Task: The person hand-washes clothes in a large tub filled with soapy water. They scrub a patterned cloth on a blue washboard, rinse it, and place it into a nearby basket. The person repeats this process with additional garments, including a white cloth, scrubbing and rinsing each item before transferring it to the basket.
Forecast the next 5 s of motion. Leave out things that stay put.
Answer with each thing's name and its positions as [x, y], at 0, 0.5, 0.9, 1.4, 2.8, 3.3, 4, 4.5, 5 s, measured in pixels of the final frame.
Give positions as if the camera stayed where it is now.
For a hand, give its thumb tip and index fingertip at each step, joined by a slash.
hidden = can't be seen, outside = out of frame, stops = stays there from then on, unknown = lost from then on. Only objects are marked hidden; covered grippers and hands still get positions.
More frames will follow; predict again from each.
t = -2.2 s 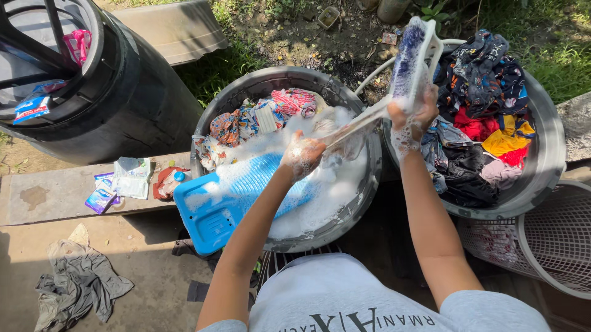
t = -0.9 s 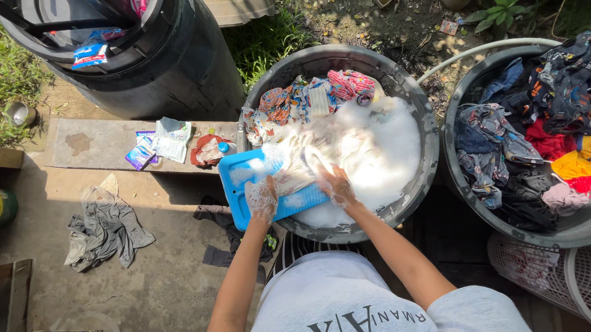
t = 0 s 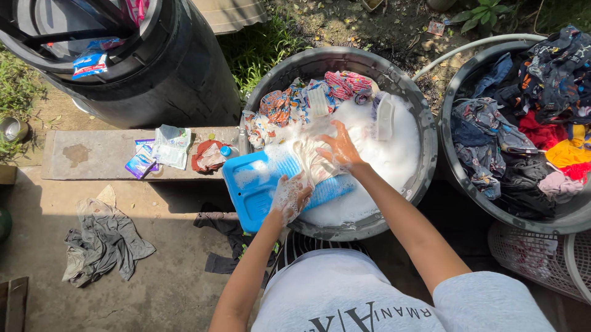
white cloth with reddish print: [314, 161] [352, 166] [360, 174] [368, 181] [355, 133] [413, 91] [377, 128] [362, 145] [357, 150]
left hand: [307, 195]/[309, 194] [343, 211]/[350, 205] [359, 209]/[361, 205] [366, 206]/[364, 202] [363, 156]/[339, 117] [326, 109]/[336, 104] [390, 136]/[373, 107] [334, 153]/[353, 131] [364, 130]/[344, 118]
right hand: [319, 152]/[319, 140] [362, 180]/[365, 170] [373, 179]/[370, 175] [381, 171]/[373, 171] [366, 118]/[363, 116] [509, 58]/[504, 42] [386, 118]/[369, 117] [374, 140]/[375, 132] [390, 141]/[368, 131]

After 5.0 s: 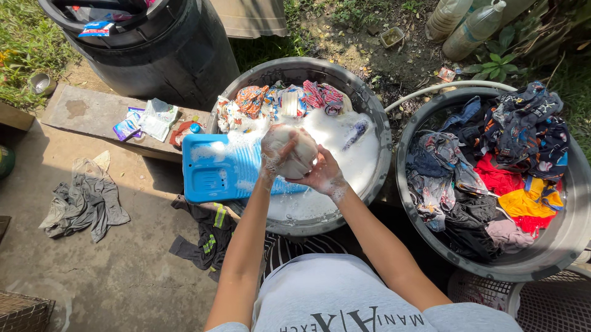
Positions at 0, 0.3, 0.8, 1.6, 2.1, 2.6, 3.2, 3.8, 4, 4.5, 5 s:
white cloth with reddish print: [290, 151] [304, 152] [300, 151] [302, 153] [281, 138] [250, 127] [242, 141] [255, 160] [257, 146] [358, 165] [575, 318]
left hand: [298, 133]/[287, 121] [306, 139]/[298, 132] [298, 140]/[306, 133] [306, 166]/[312, 152] [287, 136]/[283, 138] [269, 123]/[277, 125] [272, 162]/[269, 160] [276, 172]/[277, 171] [279, 159]/[276, 157] [357, 156]/[351, 151] [524, 290]/[549, 277]
right hand: [319, 150]/[306, 138] [322, 135]/[312, 132] [313, 143]/[316, 144] [307, 132]/[291, 136] [298, 134]/[302, 133] [250, 134]/[257, 127] [225, 175]/[221, 173] [230, 179]/[230, 181] [239, 174]/[239, 176] [366, 169]/[372, 174] [552, 323]/[551, 324]

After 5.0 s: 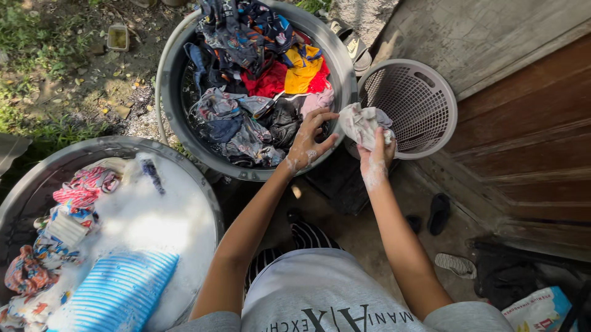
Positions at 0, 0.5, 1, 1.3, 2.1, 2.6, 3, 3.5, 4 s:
white cloth with reddish print: [366, 125] [393, 129] [393, 129] [393, 129] hidden hidden hidden hidden hidden
left hand: [336, 140]/[336, 117] [330, 136]/[331, 118] [236, 170]/[230, 158] [194, 226]/[188, 217] [157, 300]/[165, 264] [174, 278]/[163, 257] [125, 241]/[111, 234] [136, 235]/[122, 235] [121, 247]/[111, 248]
right hand: [379, 129]/[383, 127] [351, 133]/[357, 123] [251, 158]/[245, 151] [246, 236]/[238, 231] [202, 209]/[206, 201] [167, 183]/[168, 168] [177, 173]/[181, 173] [167, 169]/[171, 164] [162, 169]/[164, 162]

